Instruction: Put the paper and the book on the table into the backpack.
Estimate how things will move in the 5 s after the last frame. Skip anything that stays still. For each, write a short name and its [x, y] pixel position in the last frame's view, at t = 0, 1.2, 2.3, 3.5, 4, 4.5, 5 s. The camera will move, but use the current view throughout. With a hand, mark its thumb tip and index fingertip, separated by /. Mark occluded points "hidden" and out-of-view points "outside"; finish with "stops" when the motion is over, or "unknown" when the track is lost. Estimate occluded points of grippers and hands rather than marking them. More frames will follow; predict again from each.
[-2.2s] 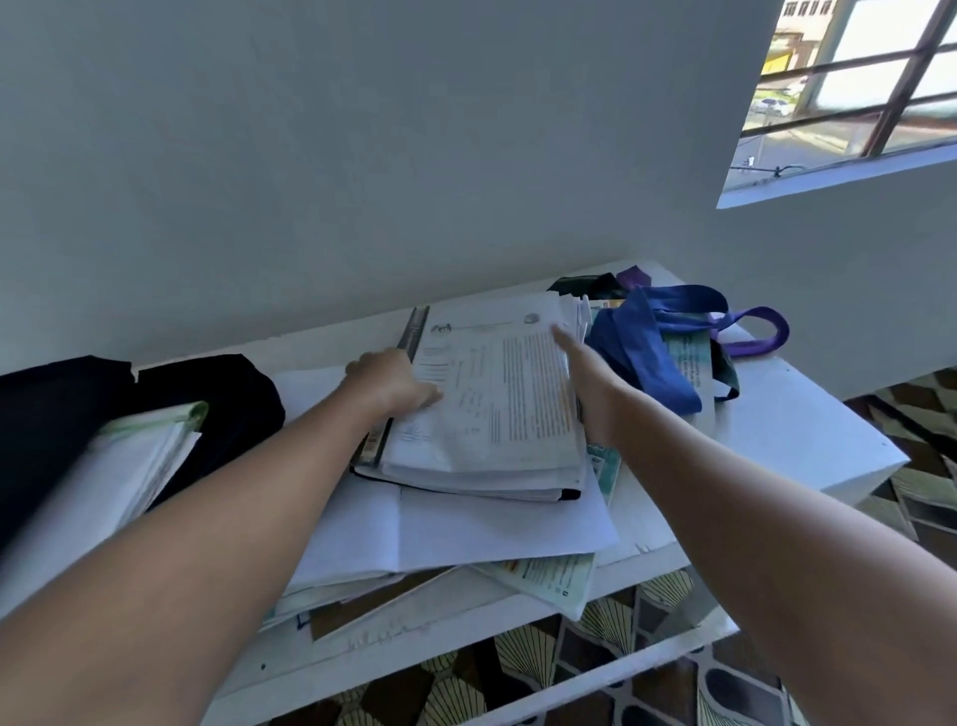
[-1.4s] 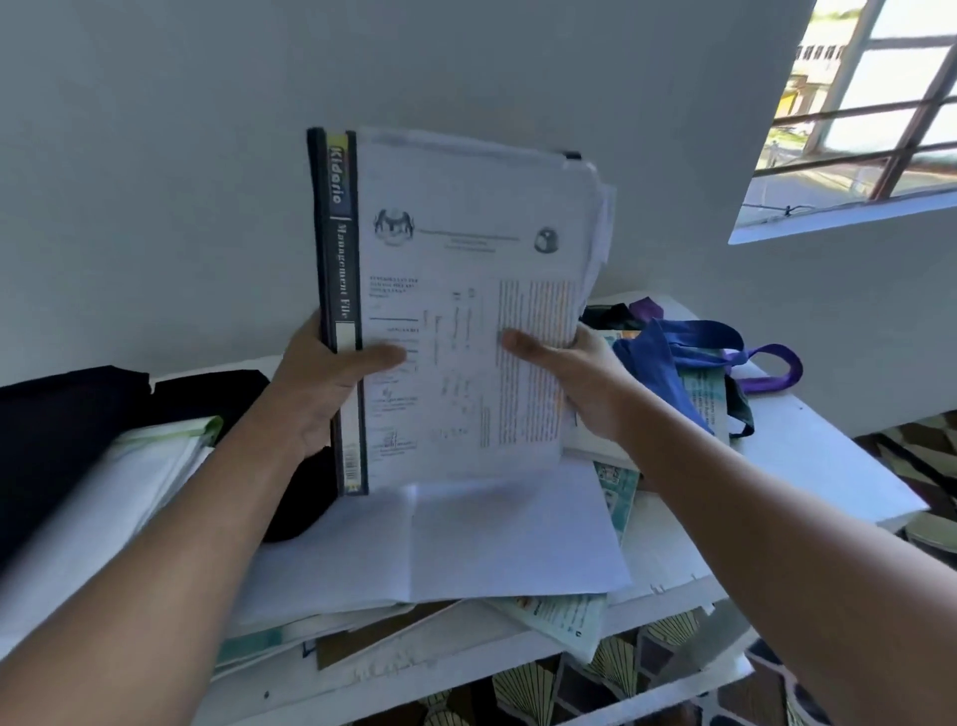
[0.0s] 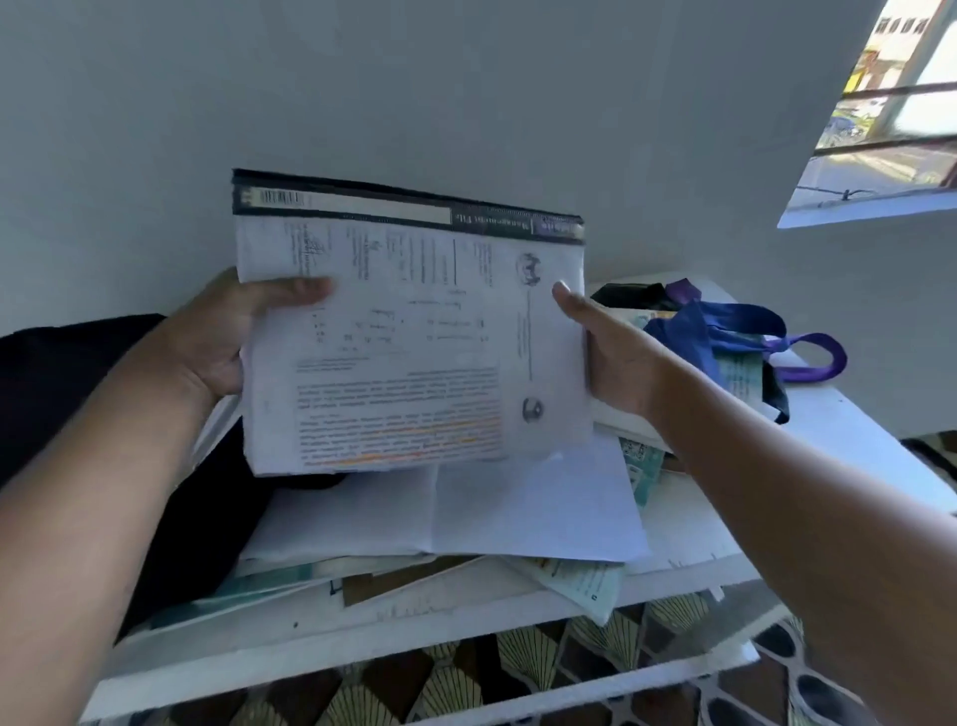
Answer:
file of white papers: [411, 329] [164, 434] [130, 442] stops
black backpack: [90, 434] [33, 500] [11, 469] [250, 393] stops
teal Buku Nota notebook: [718, 382] [718, 382] [718, 382] [612, 374] [636, 371] [589, 322] [484, 213]
left hand: [324, 287]/[351, 263] [34, 425]/[3, 389] [212, 326]/[212, 317] [478, 406]/[457, 382] [555, 377]/[545, 375] [521, 266]/[518, 243] [415, 206]/[414, 161]
right hand: [546, 299]/[535, 313] [288, 381]/[287, 378] [247, 317]/[277, 298] [606, 369]/[602, 345] [602, 355]/[610, 343] [639, 312]/[650, 323] [570, 270]/[564, 299]

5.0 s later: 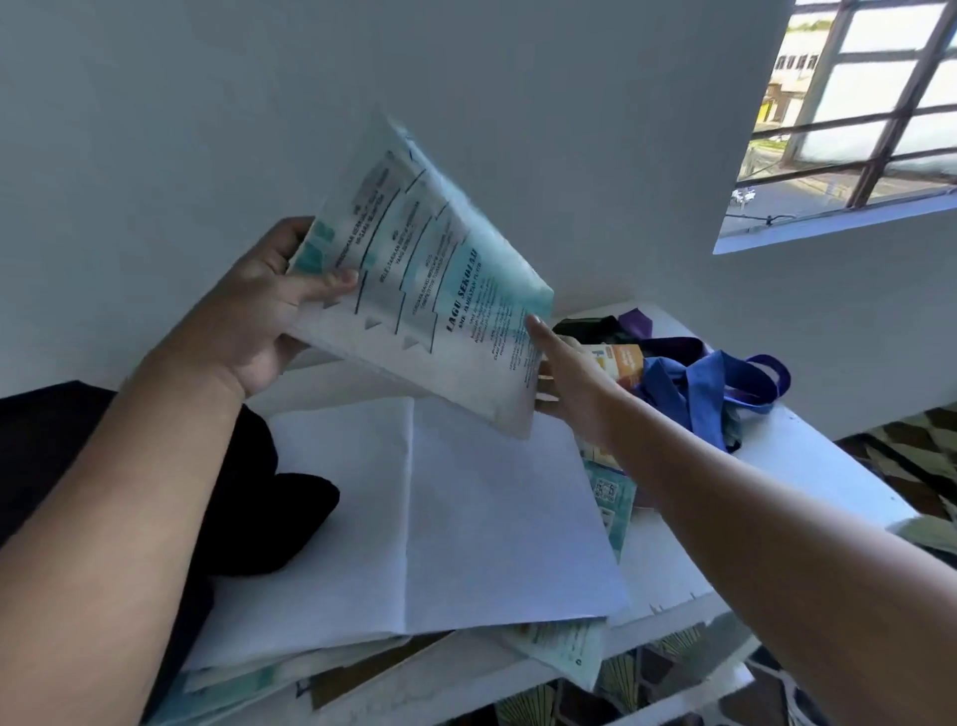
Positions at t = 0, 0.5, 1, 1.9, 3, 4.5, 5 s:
teal Buku Nota notebook: [426, 284] [378, 319] [495, 386] [470, 325] [557, 440] [556, 467] [556, 467]
teal Buku Nota notebook: [411, 516] [411, 516] [411, 516] [411, 516] [411, 516] [432, 383] [466, 397]
left hand: [358, 277]/[354, 233] [349, 295]/[343, 258] [435, 511]/[457, 451] [450, 364]/[435, 361] [408, 416]/[384, 375] [239, 416]/[216, 372] [427, 465]/[441, 471]
right hand: [522, 319]/[520, 345] [495, 329]/[483, 367] [540, 376]/[514, 367] [513, 350]/[521, 337] [563, 368]/[595, 377] [441, 449]/[426, 450] [444, 467]/[426, 451]

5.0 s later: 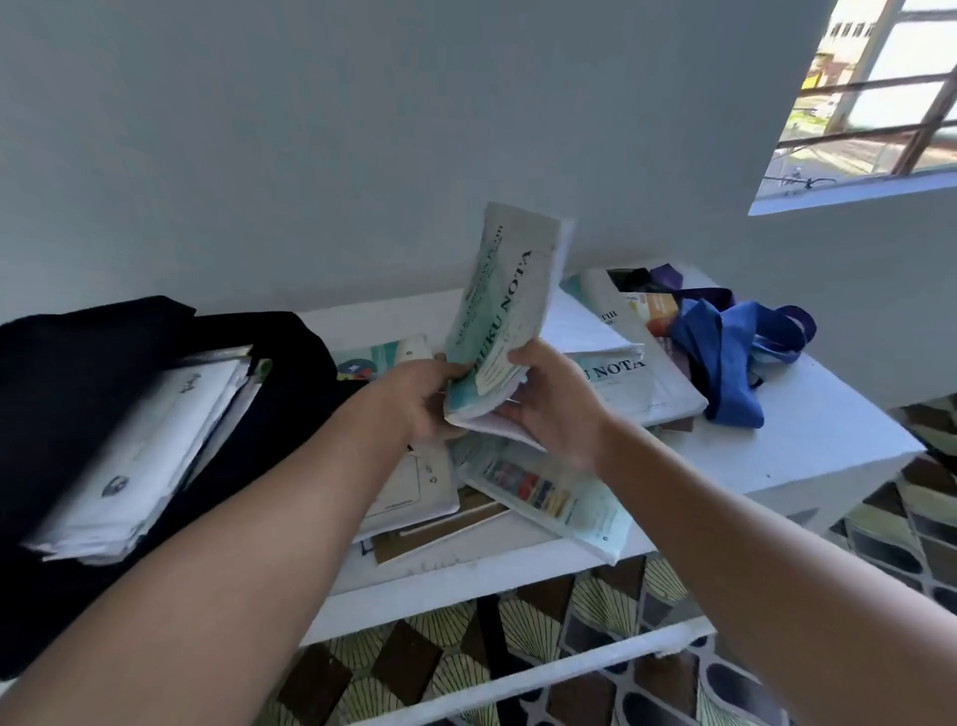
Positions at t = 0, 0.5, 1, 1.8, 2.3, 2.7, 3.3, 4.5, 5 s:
teal Buku Nota notebook: [508, 322] [426, 334] [506, 296] [549, 371] [558, 357] [558, 357] hidden hidden hidden
teal Buku Nota notebook: [396, 457] [396, 457] [396, 457] [396, 457] [363, 448] [380, 418] [564, 371] [558, 369] hidden
teal Buku Nota notebook: hidden hidden hidden hidden hidden hidden [343, 446] [353, 420] [567, 371]
left hand: [472, 377]/[483, 386] [351, 316]/[353, 331] [428, 308]/[439, 300] [451, 361]/[431, 336] [385, 400]/[363, 403] [374, 387]/[337, 355] [530, 386]/[496, 368] [314, 380]/[307, 354] [520, 381]/[472, 376]

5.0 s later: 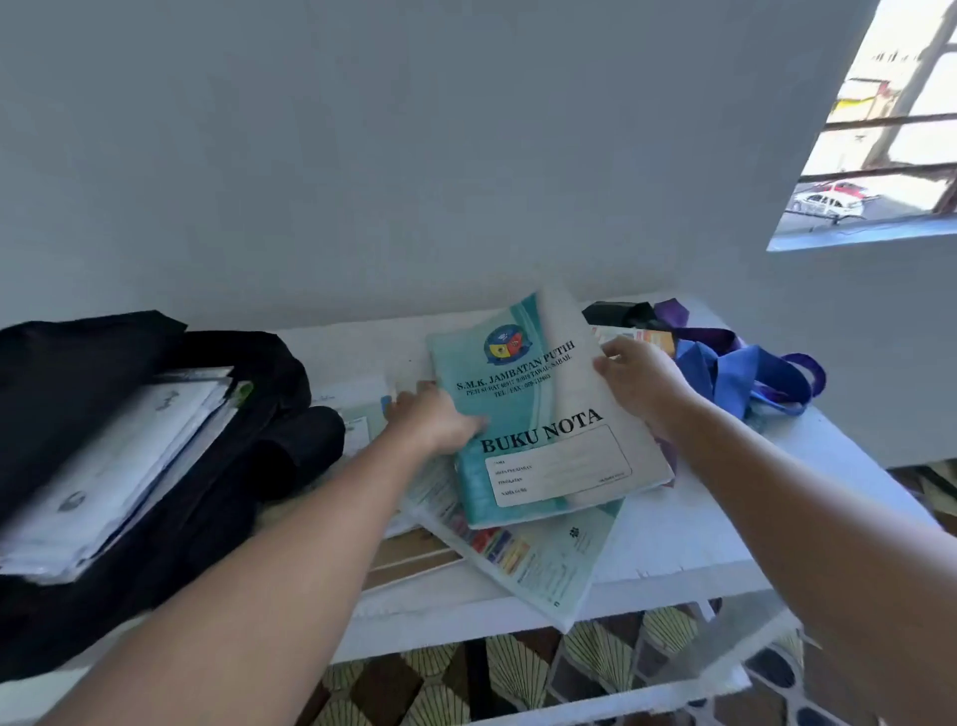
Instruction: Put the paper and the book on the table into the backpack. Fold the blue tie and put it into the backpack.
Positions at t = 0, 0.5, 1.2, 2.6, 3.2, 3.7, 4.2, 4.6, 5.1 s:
black backpack: [127, 472] [127, 472] [127, 472] [127, 472] [127, 472] [10, 492] outside [3, 483] outside
teal Buku Nota notebook: [541, 412] [538, 420] [439, 262] [414, 353] [329, 396] [268, 431] [89, 422] [109, 438] [125, 436]
left hand: [493, 419]/[447, 408] [496, 398]/[475, 403] [399, 290]/[380, 259] [313, 327]/[327, 313] [229, 349]/[196, 374] [1, 461]/outside outside [7, 421]/[27, 399] [274, 325]/[274, 327]
right hand: [595, 360]/[595, 358] [560, 404]/[583, 400] [489, 270]/[515, 257] [501, 342]/[513, 344] [408, 391]/[397, 399] [353, 410]/[344, 415] [154, 406]/[149, 408] [73, 432]/[109, 436] [278, 348]/[311, 329]

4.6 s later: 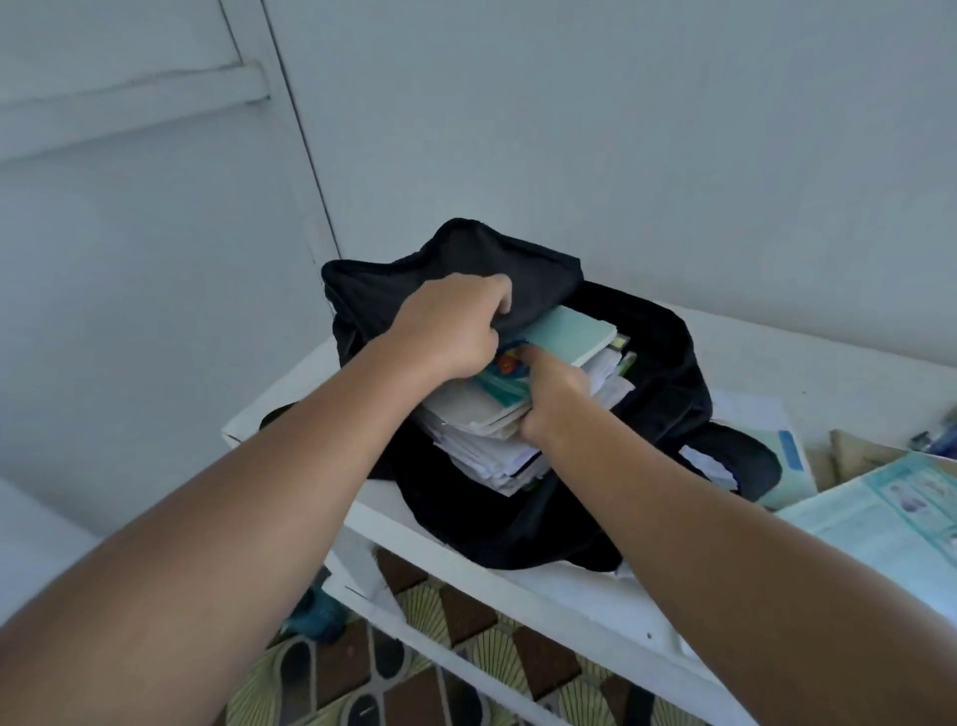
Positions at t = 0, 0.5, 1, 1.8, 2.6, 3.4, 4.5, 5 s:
black backpack: [501, 389] [483, 371] [488, 378] stops
teal Buku Nota notebook: [523, 362] [552, 375] stops
blue tie: hidden hidden outside outside [872, 493] [919, 449] [841, 457] [800, 457]
left hand: [486, 324]/[501, 309] [784, 322]/[771, 322] outside outside [800, 452]/[801, 455] [935, 475]/[897, 409] [867, 441]/[797, 419] [814, 436]/[798, 424]
right hand: [504, 346]/[516, 358] [767, 348]/[793, 333] outside outside [948, 501]/[930, 471] outside outside [827, 451]/[801, 436]

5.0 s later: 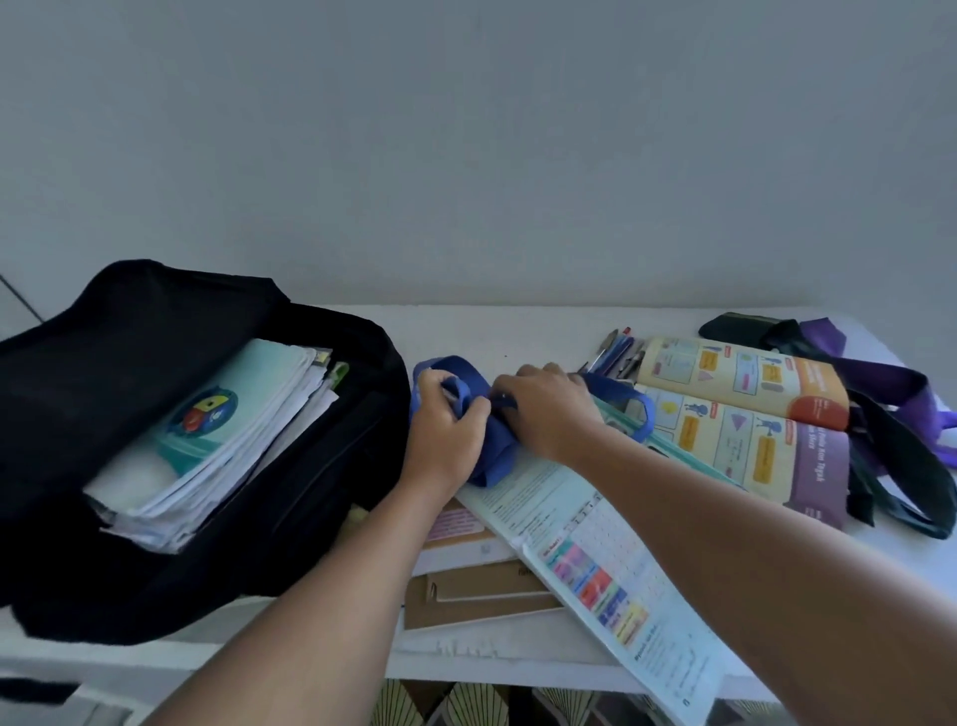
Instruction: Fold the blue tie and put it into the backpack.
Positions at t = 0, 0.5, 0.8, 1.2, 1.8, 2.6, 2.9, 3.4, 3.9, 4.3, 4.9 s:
blue tie: [481, 419] [502, 415] [495, 402] [549, 378] [563, 376] [531, 376] [531, 374] [562, 317] [568, 328] [529, 287] [518, 339]
left hand: [478, 399]/[462, 393] [472, 376]/[462, 405] [438, 332]/[449, 356] [506, 296]/[523, 305] [549, 299]/[565, 317] [524, 300]/[551, 314] [525, 291]/[554, 305] [554, 297]/[572, 307] [562, 255]/[575, 247] [467, 182]/[477, 165] [477, 281]/[495, 271]
right hand: [506, 406]/[492, 400] [606, 348]/[591, 353] [611, 336]/[626, 303] [596, 309]/[579, 289] [604, 290]/[584, 305] [540, 308]/[527, 268] [543, 294]/[533, 275] [598, 215]/[593, 198] [592, 222]/[592, 224] [562, 283]/[551, 324] [524, 314]/[539, 340]

